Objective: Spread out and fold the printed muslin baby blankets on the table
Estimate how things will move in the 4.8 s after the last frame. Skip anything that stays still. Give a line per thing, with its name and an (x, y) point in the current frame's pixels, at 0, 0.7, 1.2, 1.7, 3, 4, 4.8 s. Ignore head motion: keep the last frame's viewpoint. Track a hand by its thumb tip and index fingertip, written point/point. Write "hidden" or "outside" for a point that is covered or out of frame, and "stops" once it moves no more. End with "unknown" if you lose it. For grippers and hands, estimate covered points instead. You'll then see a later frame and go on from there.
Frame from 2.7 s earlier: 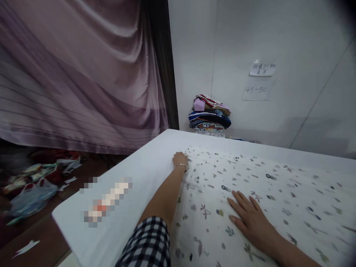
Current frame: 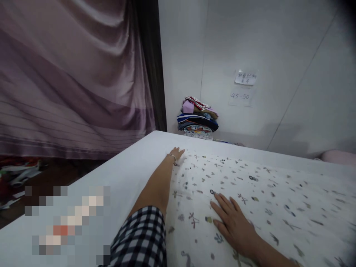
white printed muslin baby blanket: (253, 203) (282, 252) outside hidden (296, 266) (247, 226) (243, 222)
left hand: (183, 152)/(180, 149) (135, 249)/(132, 237) (136, 261)/(129, 263) unknown
right hand: (217, 223)/(210, 204) outside/(197, 234) outside outside outside (157, 216)/(152, 219) (149, 205)/(146, 209)

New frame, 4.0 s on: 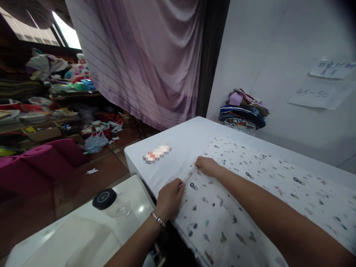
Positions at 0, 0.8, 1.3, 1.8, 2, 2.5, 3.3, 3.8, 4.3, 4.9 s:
left hand: (183, 186)/(182, 189) (176, 183)/(174, 189) (177, 185)/(175, 188) (177, 185)/(174, 189) (177, 187)/(173, 187) (174, 186)/(171, 189) (172, 187)/(168, 194) stops
right hand: (200, 168)/(196, 169) (195, 160)/(192, 162) (195, 160)/(191, 160) (206, 155)/(203, 156) (206, 155)/(203, 157) (205, 153)/(203, 154) (203, 153)/(203, 152) (203, 155)/(202, 155) (208, 150)/(206, 152) (206, 149)/(204, 150)

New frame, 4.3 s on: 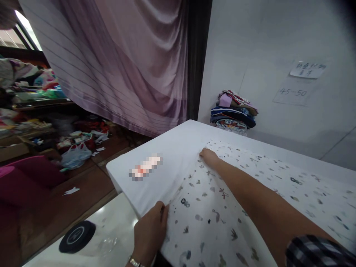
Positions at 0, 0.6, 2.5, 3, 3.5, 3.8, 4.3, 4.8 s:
white printed muslin baby blanket: (273, 199) (272, 199) (265, 200) (265, 200) (265, 200) (260, 201) (260, 200) (256, 201)
right hand: (203, 157)/(201, 159) (201, 155)/(199, 156) outside outside outside outside outside outside

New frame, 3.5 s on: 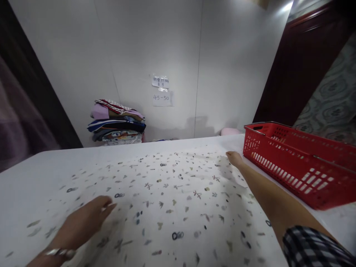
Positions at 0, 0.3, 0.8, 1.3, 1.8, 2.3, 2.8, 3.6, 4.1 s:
left hand: (113, 204)/(109, 209) (152, 184)/(149, 189) (154, 182)/(152, 186) (155, 185)/(155, 184) (155, 185)/(156, 183) (157, 188)/(157, 181) stops
right hand: (228, 154)/(225, 155) (218, 152)/(217, 150) (215, 141)/(215, 141) (211, 148)/(209, 145) (205, 146)/(204, 145) (200, 149)/(200, 146) (190, 150)/(189, 152) (185, 153)/(185, 152) (212, 147)/(211, 147)

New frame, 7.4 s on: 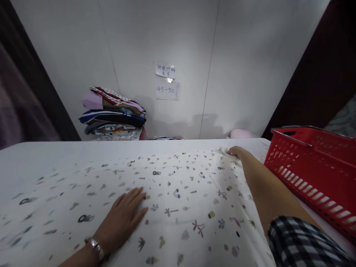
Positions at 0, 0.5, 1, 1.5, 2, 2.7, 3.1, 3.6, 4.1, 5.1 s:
white printed muslin baby blanket: hidden (155, 210) (154, 210) (154, 209) (155, 209) (148, 225) outside outside outside outside
left hand: (145, 211)/(147, 195) (145, 210)/(146, 195) (145, 210)/(146, 195) (144, 210)/(146, 195) (145, 210)/(146, 195) (190, 201)/(189, 197) (189, 221)/(186, 218) (192, 244)/(187, 243) (186, 242)/(185, 247) (197, 212)/(201, 218)

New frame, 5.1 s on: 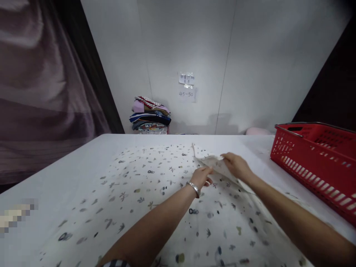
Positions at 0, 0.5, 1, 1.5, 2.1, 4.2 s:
white printed muslin baby blanket: (177, 191) (191, 176) (187, 176) (186, 176) (186, 177) (185, 188)
left hand: (212, 167)/(214, 173) (201, 176)/(204, 175) (201, 174)/(204, 173) (204, 177)/(202, 168) (205, 177)/(202, 169) outside/(65, 251)
right hand: (225, 159)/(220, 156) (238, 120)/(239, 122) (233, 138)/(235, 137) (225, 147)/(225, 144) (213, 147)/(213, 144) unknown

